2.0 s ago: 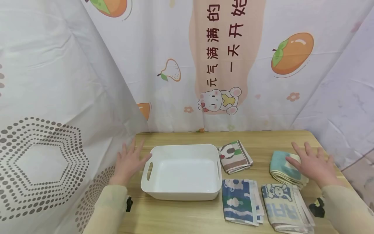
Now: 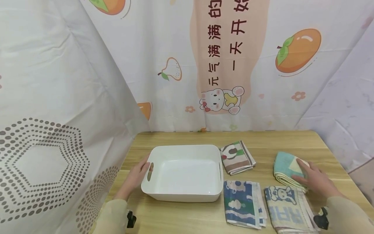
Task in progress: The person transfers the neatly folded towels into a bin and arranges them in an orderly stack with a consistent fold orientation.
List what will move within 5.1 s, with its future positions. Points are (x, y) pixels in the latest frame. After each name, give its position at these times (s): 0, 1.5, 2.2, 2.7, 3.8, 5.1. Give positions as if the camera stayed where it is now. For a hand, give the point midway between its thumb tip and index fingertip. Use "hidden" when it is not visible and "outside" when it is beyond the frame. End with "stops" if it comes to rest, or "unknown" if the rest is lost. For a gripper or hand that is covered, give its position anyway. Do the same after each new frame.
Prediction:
teal and yellow folded towel: (291, 170) (291, 170) (291, 170) (290, 169) (283, 165) (272, 154)
right hand: (297, 168) (296, 168) (296, 167) (294, 168) (291, 164) (281, 152)

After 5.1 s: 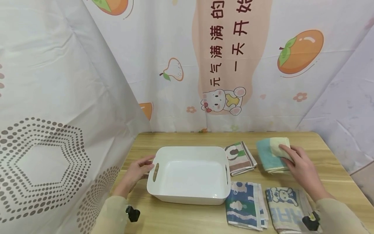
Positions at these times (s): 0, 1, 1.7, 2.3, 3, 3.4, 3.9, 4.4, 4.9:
teal and yellow folded towel: (274, 155) (265, 152) (256, 151) (249, 149) (239, 148) (234, 149) (230, 150) (228, 150) (226, 151)
left hand: (151, 161) (152, 160) (160, 147) (185, 145) (209, 147) (216, 144) (221, 146) (219, 147) (217, 147)
right hand: (283, 153) (274, 151) (265, 149) (258, 148) (248, 148) (243, 148) (239, 148) (236, 149) (239, 145)

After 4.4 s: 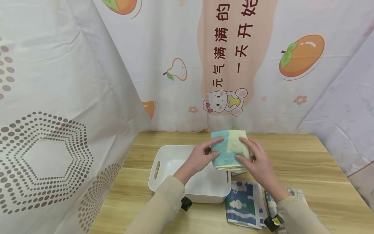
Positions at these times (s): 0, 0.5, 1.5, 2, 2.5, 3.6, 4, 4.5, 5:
teal and yellow folded towel: (230, 150) (228, 150) (214, 152) (200, 157) (195, 160) (194, 173) (193, 176) stops
left hand: (222, 146) (220, 146) (206, 148) (194, 151) (188, 155) (189, 167) (188, 170) (184, 171) (181, 172)
right hand: (238, 148) (241, 144) (226, 147) (208, 150) (200, 154) (199, 167) (197, 171) (201, 173) (203, 175)

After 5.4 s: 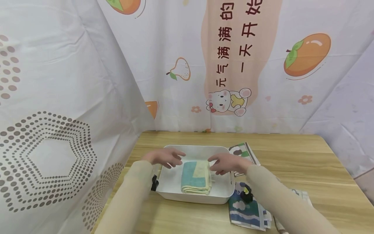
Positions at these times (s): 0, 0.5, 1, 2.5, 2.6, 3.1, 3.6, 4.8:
cream towel with blue bear print: (300, 200) (300, 200) (300, 200) (300, 200) (300, 200) (300, 200) (300, 200) (311, 216)
left hand: (182, 162) (170, 153) (157, 150) (157, 166) stops
right hand: (208, 167) (222, 156) (250, 155) unknown

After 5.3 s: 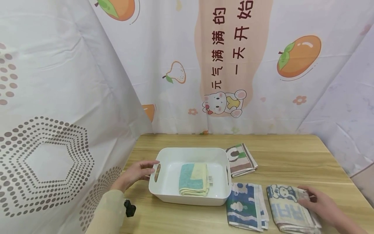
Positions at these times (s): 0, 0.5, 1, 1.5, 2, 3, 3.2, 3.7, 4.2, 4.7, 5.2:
cream towel with blue bear print: (292, 208) (291, 205) (292, 203) (292, 197) (290, 188) (282, 177) (279, 175) (272, 170) (263, 166) (256, 164) (246, 163)
left hand: (155, 168) (155, 168) (155, 168) (155, 168) (155, 167) (153, 150) (159, 147) (176, 146) (191, 148) (200, 150) (209, 152)
right hand: (300, 196) (301, 191) (301, 188) (303, 182) (303, 174) (295, 163) (292, 160) (284, 155) (276, 152) (267, 150) (256, 149)

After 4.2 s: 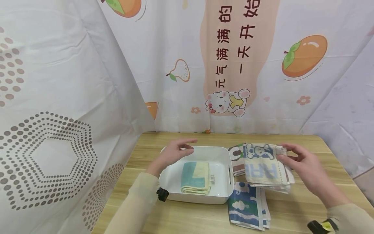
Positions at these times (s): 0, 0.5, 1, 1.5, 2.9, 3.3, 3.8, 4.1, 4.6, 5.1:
cream towel with blue bear print: (266, 166) (259, 164) (250, 162) (242, 162) (225, 153) (221, 153) (213, 152) (208, 153) (201, 158) (198, 163)
left hand: (194, 147) (203, 149) (212, 151) (221, 155) (213, 145) (210, 145) (203, 144) (198, 144) (192, 149) (190, 154)
right hand: (279, 153) (270, 150) (260, 148) (253, 148) (239, 147) (234, 148) (225, 147) (219, 147) (211, 150) (208, 155)

